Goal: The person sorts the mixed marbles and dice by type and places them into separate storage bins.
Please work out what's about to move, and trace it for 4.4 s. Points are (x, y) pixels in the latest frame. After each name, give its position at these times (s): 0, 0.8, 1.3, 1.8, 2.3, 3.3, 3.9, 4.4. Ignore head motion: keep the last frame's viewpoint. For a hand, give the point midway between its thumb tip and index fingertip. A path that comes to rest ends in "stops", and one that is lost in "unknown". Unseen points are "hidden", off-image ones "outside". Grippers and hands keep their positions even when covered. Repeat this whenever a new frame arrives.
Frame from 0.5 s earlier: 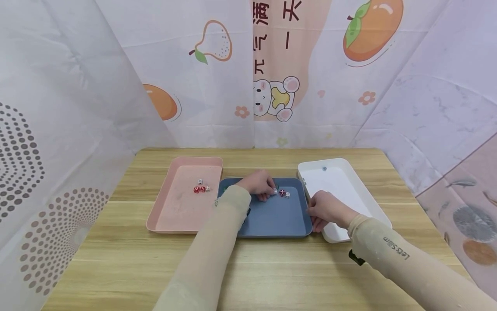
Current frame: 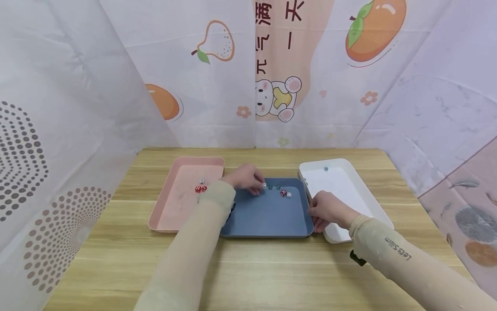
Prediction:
white die: (265, 184) (241, 170) (227, 171) (218, 173) (211, 177) hidden hidden hidden
left hand: (263, 188) (239, 172) (222, 174) (213, 176) (207, 181) (205, 186) (205, 186) (218, 171)

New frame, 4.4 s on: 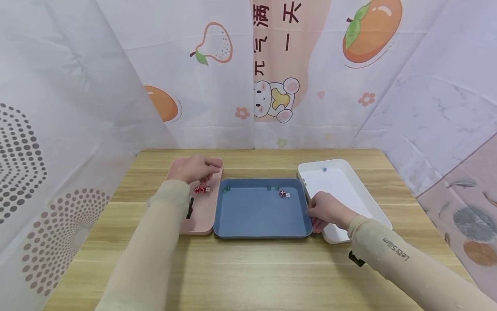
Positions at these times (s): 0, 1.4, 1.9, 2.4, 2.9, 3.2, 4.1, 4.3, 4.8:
red die: (282, 194) (282, 194) (282, 194) (282, 194) (282, 194) (281, 194) (266, 182) (256, 177) (225, 171)
left hand: (216, 172) (272, 183) (279, 188) (281, 192) (282, 195) (281, 197) (266, 186) (256, 181) (223, 175)

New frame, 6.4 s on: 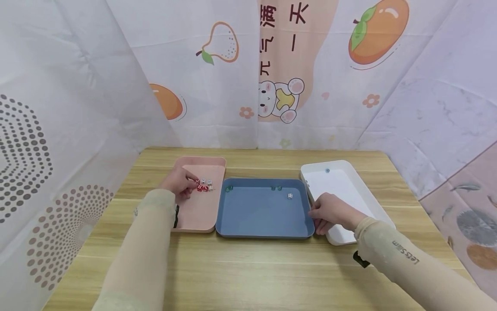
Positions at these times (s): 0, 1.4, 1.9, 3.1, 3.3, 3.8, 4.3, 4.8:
teal glass marble: (273, 188) (273, 188) (273, 188) (273, 188) (273, 188) (273, 188) (250, 187) (251, 192)
left hand: (195, 186) (223, 218) (214, 237) (226, 239) stops
right hand: (309, 221) (285, 195) (284, 193) (272, 192) (269, 191) (258, 190) (251, 190) (252, 195)

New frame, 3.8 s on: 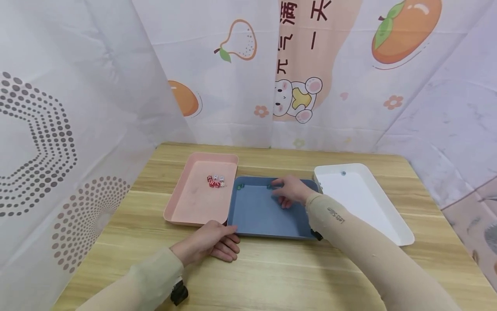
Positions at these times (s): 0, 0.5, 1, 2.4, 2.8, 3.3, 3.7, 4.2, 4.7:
teal glass marble: (269, 187) (262, 186) (263, 191) (312, 181) (340, 180) (344, 186) (344, 185) (340, 174) (340, 174)
right hand: (271, 190) (263, 190) (264, 195) (310, 182) (338, 179) (342, 188) (343, 187) (351, 180) (333, 165)

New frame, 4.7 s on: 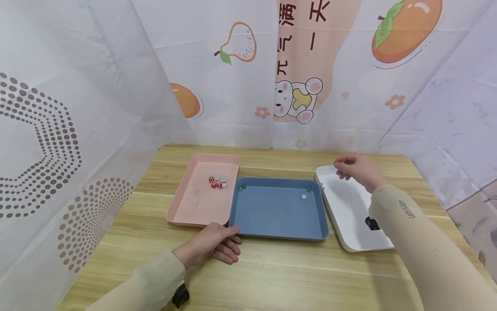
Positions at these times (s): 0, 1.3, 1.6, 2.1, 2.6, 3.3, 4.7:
teal glass marble: (244, 187) (244, 187) (244, 187) (244, 187) (244, 187) (243, 190) (263, 182)
right hand: (335, 165) (253, 182) (250, 187) (245, 188) (243, 191) (238, 195) (262, 185)

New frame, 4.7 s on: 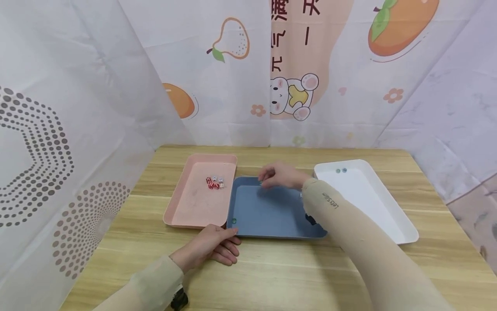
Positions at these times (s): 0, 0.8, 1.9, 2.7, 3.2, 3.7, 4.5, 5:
teal glass marble: (260, 182) (309, 165) (349, 170) (351, 183) hidden hidden (342, 177) (342, 177)
green glass marble: (234, 221) (234, 221) (234, 221) (234, 221) (234, 221) (234, 221) (234, 221) (261, 227)
right hand: (259, 185) (308, 166) (348, 174) (352, 185) (338, 170) (298, 191) (298, 227) (308, 230)

